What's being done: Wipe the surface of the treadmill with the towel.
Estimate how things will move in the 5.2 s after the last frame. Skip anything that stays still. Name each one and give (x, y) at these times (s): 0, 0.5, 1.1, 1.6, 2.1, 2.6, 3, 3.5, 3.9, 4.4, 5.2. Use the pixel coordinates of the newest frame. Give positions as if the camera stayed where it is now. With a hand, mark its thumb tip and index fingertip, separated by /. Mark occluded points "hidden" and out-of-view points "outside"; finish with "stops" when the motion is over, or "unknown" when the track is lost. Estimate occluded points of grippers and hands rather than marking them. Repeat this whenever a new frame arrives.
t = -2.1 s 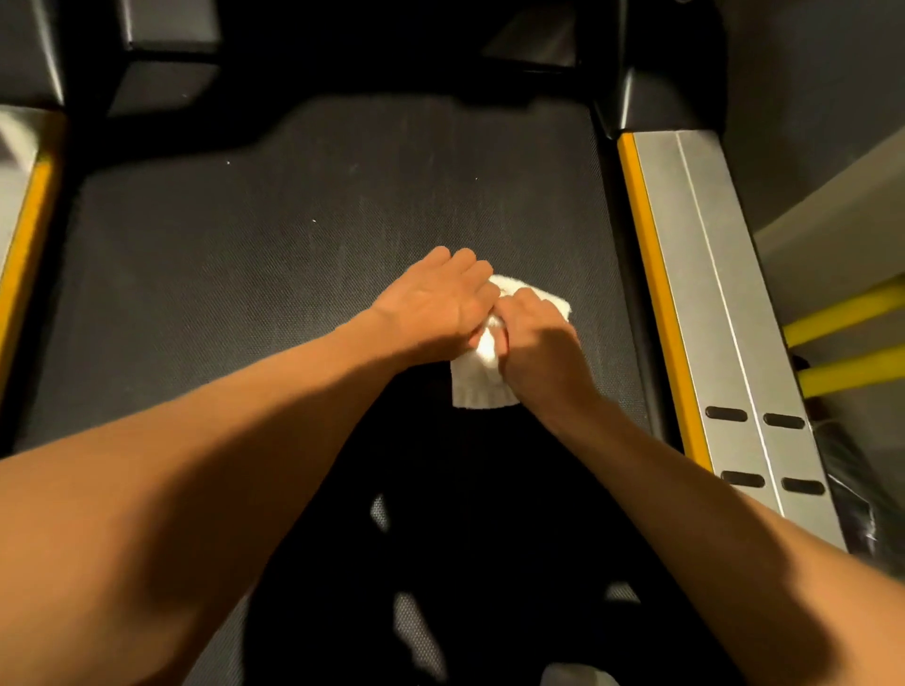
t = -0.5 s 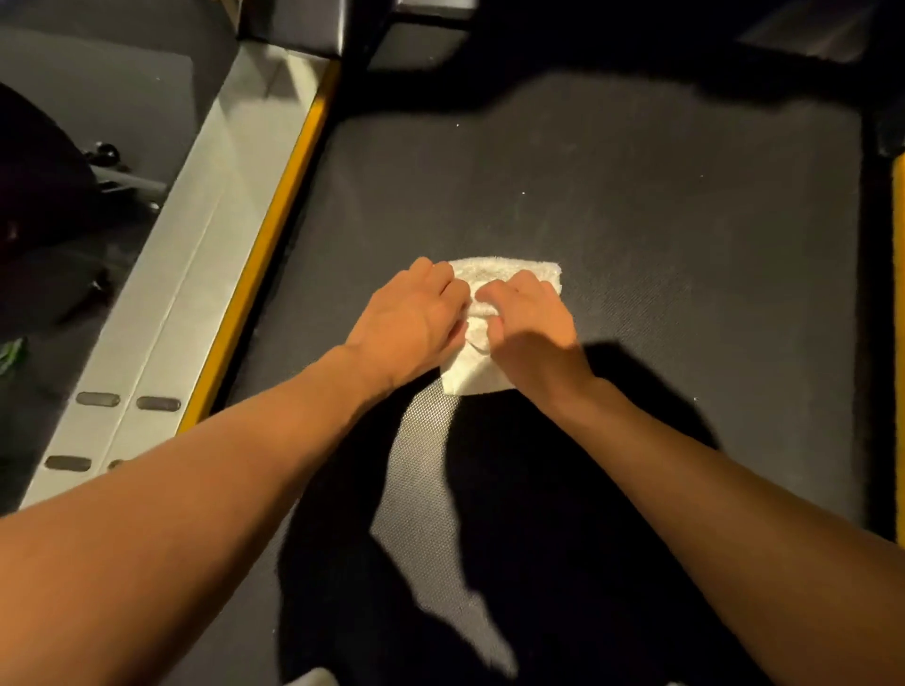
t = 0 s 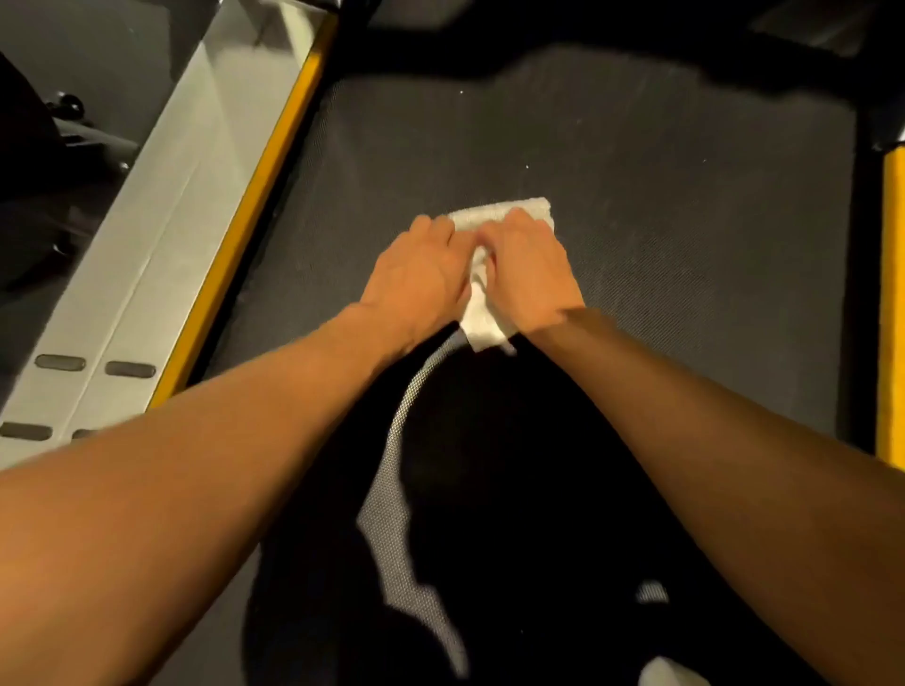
white folded towel: (479, 269) (408, 259) (362, 289) (348, 297) (318, 313) (321, 314) (386, 322) (447, 365) (498, 380) (561, 402) (640, 407)
left hand: (461, 266)/(455, 248) (393, 251)/(381, 241) (350, 281)/(338, 258) (337, 298)/(321, 279) (306, 305)/(291, 283) (304, 323)/(291, 301) (368, 340)/(358, 314) (432, 396)/(409, 388) (473, 415)/(465, 389) (544, 428)/(546, 360) (629, 429)/(630, 379)
right hand: (494, 253)/(476, 243) (414, 260)/(409, 244) (368, 269)/(357, 262) (358, 284)/(332, 271) (331, 300)/(313, 288) (349, 320)/(316, 292) (409, 332)/(371, 301) (472, 380)/(437, 331) (517, 402)/(485, 348) (584, 430)/(559, 357) (653, 437)/(648, 369)

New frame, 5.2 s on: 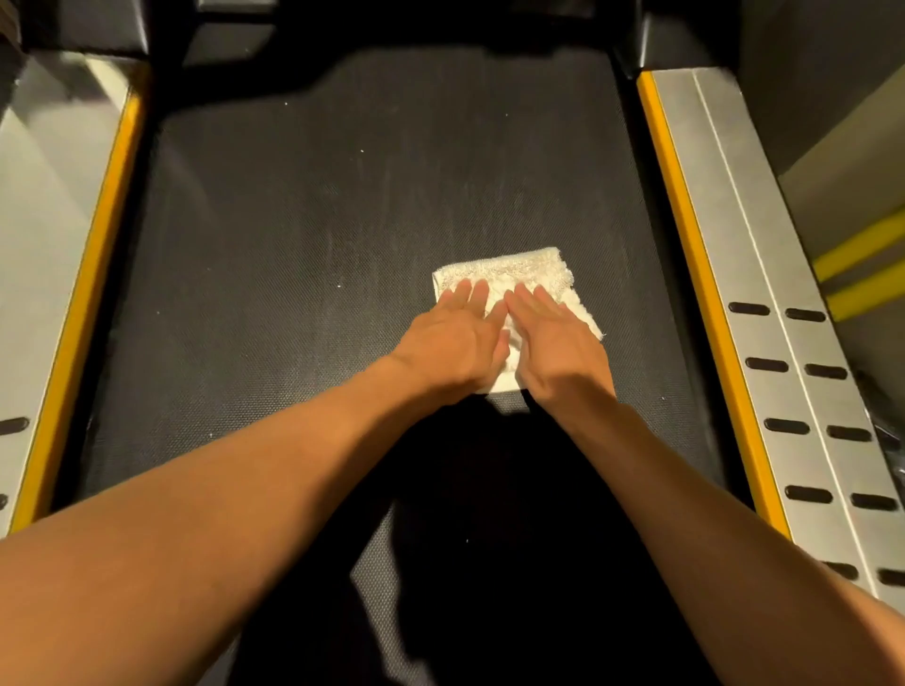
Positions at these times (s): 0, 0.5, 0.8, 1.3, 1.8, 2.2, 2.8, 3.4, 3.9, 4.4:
white folded towel: (511, 317) (504, 324) (516, 303) (532, 299) (547, 330) (594, 332) (611, 352) (543, 322) (397, 301) (335, 344)
left hand: (502, 334)/(497, 298) (496, 317)/(479, 323) (519, 311)/(506, 279) (546, 303)/(529, 294) (553, 315)/(540, 320) (606, 326)/(599, 326) (611, 360)/(611, 348) (521, 310)/(531, 302) (376, 298)/(380, 287) (306, 368)/(310, 347)
right hand: (530, 339)/(508, 285) (514, 323)/(508, 287) (542, 311)/(527, 266) (564, 313)/(551, 307) (576, 337)/(571, 326) (610, 330)/(616, 309) (620, 344)/(632, 318) (566, 317)/(562, 306) (422, 294)/(420, 287) (368, 346)/(359, 340)

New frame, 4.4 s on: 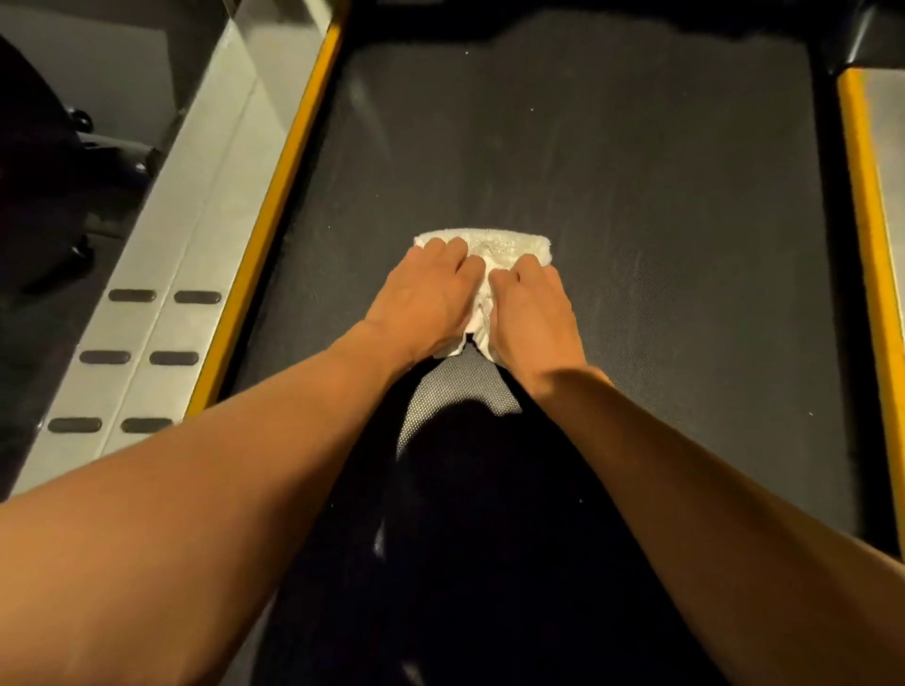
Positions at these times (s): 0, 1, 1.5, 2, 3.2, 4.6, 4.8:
white folded towel: (481, 289) (361, 285) (323, 291) (333, 330) (457, 349) (498, 377) (502, 384)
left hand: (447, 305)/(456, 286) (321, 296)/(332, 252) (295, 293)/(292, 277) (311, 361)/(298, 319) (436, 376)/(432, 332) (482, 378)/(473, 363) (479, 381)/(468, 372)
right hand: (514, 296)/(503, 290) (385, 303)/(381, 286) (345, 287)/(336, 269) (350, 333)/(340, 318) (485, 361)/(472, 334) (555, 352)/(569, 310) (565, 360)/(566, 329)

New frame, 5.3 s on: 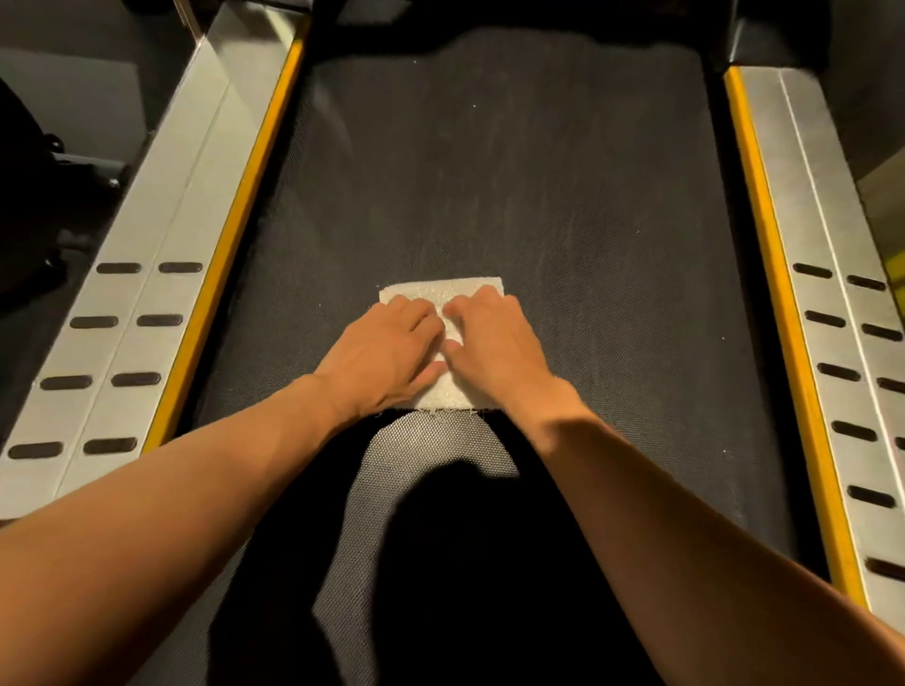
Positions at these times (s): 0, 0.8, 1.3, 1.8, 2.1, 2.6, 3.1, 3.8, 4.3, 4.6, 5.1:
white folded towel: (443, 344) (448, 337) (486, 358) (504, 345) (503, 351) (533, 341) (597, 341) (646, 355) (665, 350) (692, 377) (705, 391)
left hand: (447, 363)/(428, 341) (431, 339)/(418, 337) (477, 355)/(462, 345) (492, 357)/(491, 332) (494, 350)/(494, 327) (508, 355)/(516, 307) (590, 343)/(589, 314) (631, 368)/(639, 322) (651, 372)/(662, 322) (676, 386)/(694, 341) (709, 410)/(703, 383)
right hand: (445, 331)/(444, 309) (470, 322)/(460, 301) (507, 344)/(494, 325) (509, 340)/(505, 317) (518, 357)/(505, 333) (554, 349)/(533, 318) (616, 343)/(593, 331) (675, 357)/(649, 360) (691, 343)/(667, 317) (719, 376)/(702, 349) (723, 425)/(719, 368)

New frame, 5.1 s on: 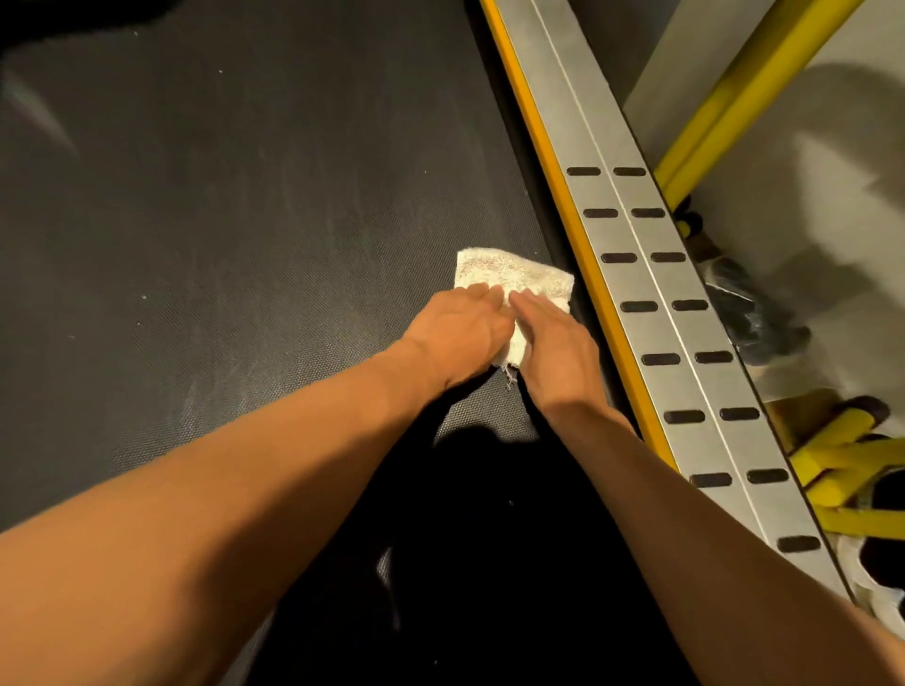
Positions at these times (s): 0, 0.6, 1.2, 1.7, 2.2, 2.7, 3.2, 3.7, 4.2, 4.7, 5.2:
white folded towel: (512, 308) (506, 355) (488, 388) (469, 387) (420, 375) (358, 417) (304, 419) (227, 424) (196, 468) (161, 483) (118, 502)
left hand: (513, 325)/(509, 302) (499, 360)/(489, 337) (481, 386)/(477, 367) (454, 386)/(444, 379) (394, 369)/(394, 345) (340, 428)/(335, 412) (268, 420)/(259, 425) (186, 439)/(187, 433) (153, 482)/(151, 477) (117, 512)/(114, 491) (74, 505)/(81, 481)
right hand: (536, 335)/(521, 283) (515, 354)/(507, 329) (498, 388)/(485, 369) (482, 372)/(465, 349) (435, 368)/(412, 355) (373, 411)/(355, 383) (310, 398)/(305, 403) (247, 406)/(231, 404) (224, 460)/(178, 428) (174, 467)/(143, 444) (141, 467)/(115, 476)

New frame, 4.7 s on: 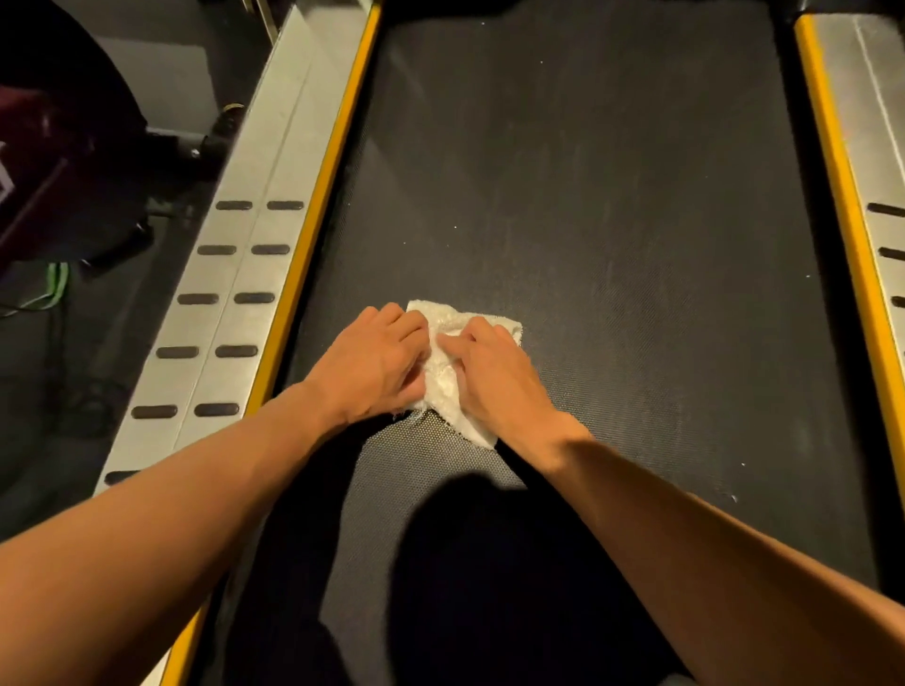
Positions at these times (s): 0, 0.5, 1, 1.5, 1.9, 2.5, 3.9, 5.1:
white folded towel: (447, 368) (420, 370) (406, 358) (371, 359) (357, 373) (366, 412) (384, 400) (497, 403)
left hand: (426, 375)/(413, 362) (411, 357)/(400, 346) (391, 347)/(391, 338) (358, 360)/(351, 347) (348, 380)/(332, 360) (355, 429)/(344, 402) (367, 403)/(359, 385) (496, 388)/(482, 376)
right hand: (458, 359)/(438, 335) (439, 350)/(416, 351) (430, 360)/(399, 332) (396, 361)/(376, 336) (374, 389)/(349, 352) (380, 411)/(349, 380) (383, 392)/(386, 392) (509, 400)/(494, 385)

